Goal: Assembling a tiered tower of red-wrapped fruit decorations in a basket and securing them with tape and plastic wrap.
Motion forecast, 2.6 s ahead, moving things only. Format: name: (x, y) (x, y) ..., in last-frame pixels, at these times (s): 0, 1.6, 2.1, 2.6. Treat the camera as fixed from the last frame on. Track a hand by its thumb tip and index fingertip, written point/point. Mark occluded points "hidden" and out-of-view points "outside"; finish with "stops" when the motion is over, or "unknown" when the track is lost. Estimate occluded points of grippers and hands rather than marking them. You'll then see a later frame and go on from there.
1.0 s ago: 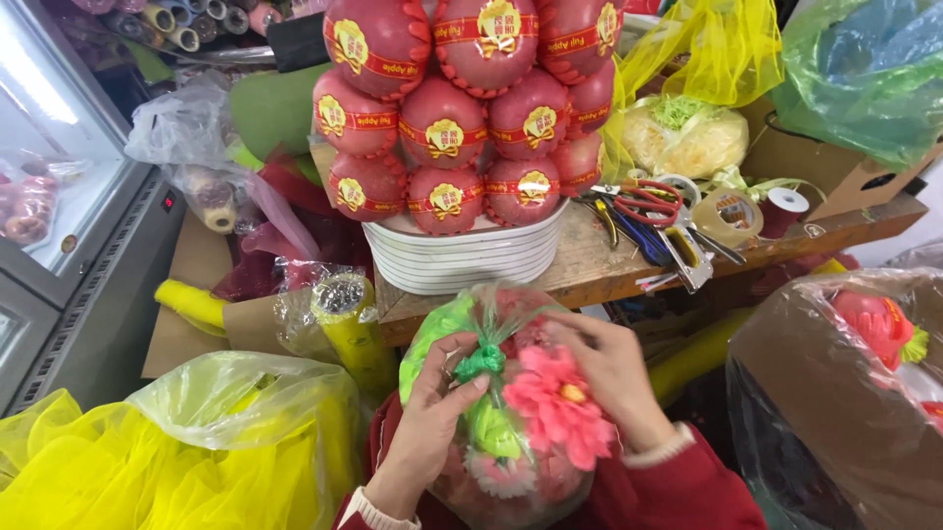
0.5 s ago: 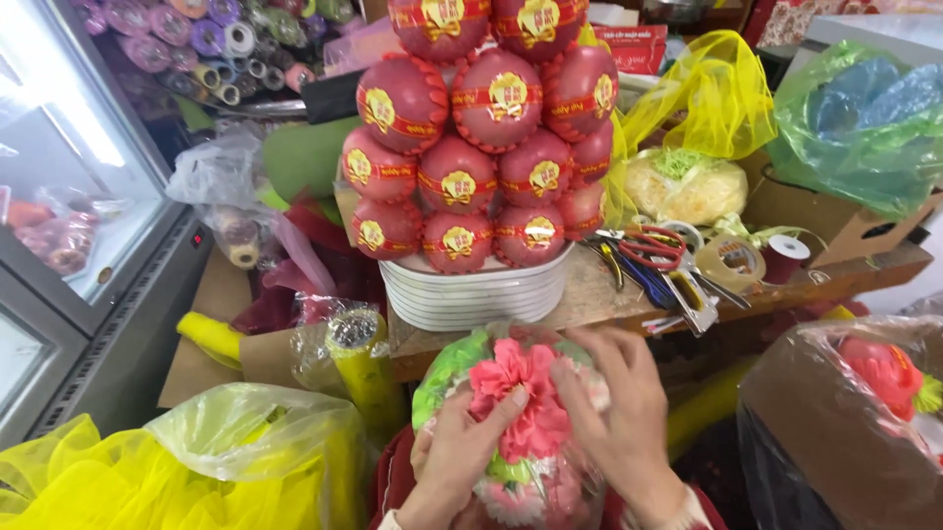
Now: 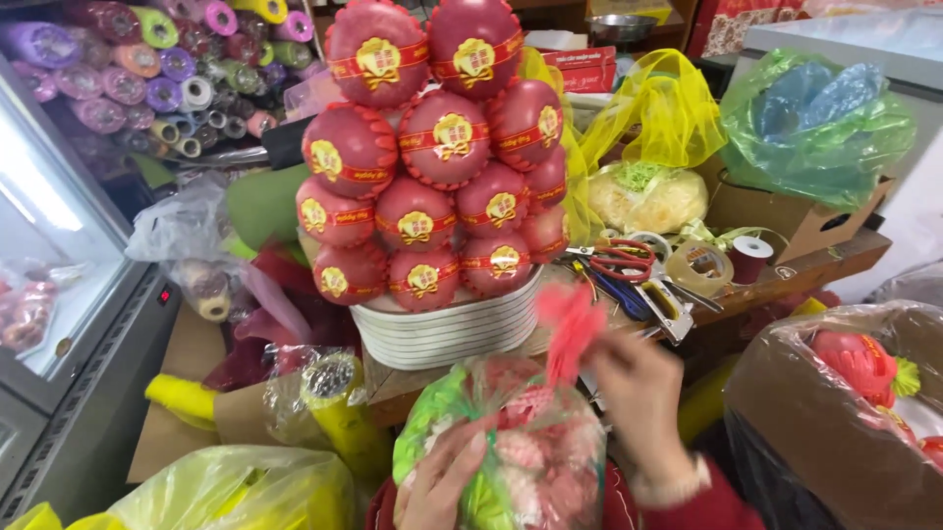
pink artificial flower: (569, 325) hidden (557, 216) (557, 216)
clear plastic bag of artificial flowers: (504, 445) hidden hidden (520, 434)
right hand: (591, 355)/(582, 344) (536, 244)/(538, 254) (585, 305)/(577, 281) (621, 352)/(611, 333)

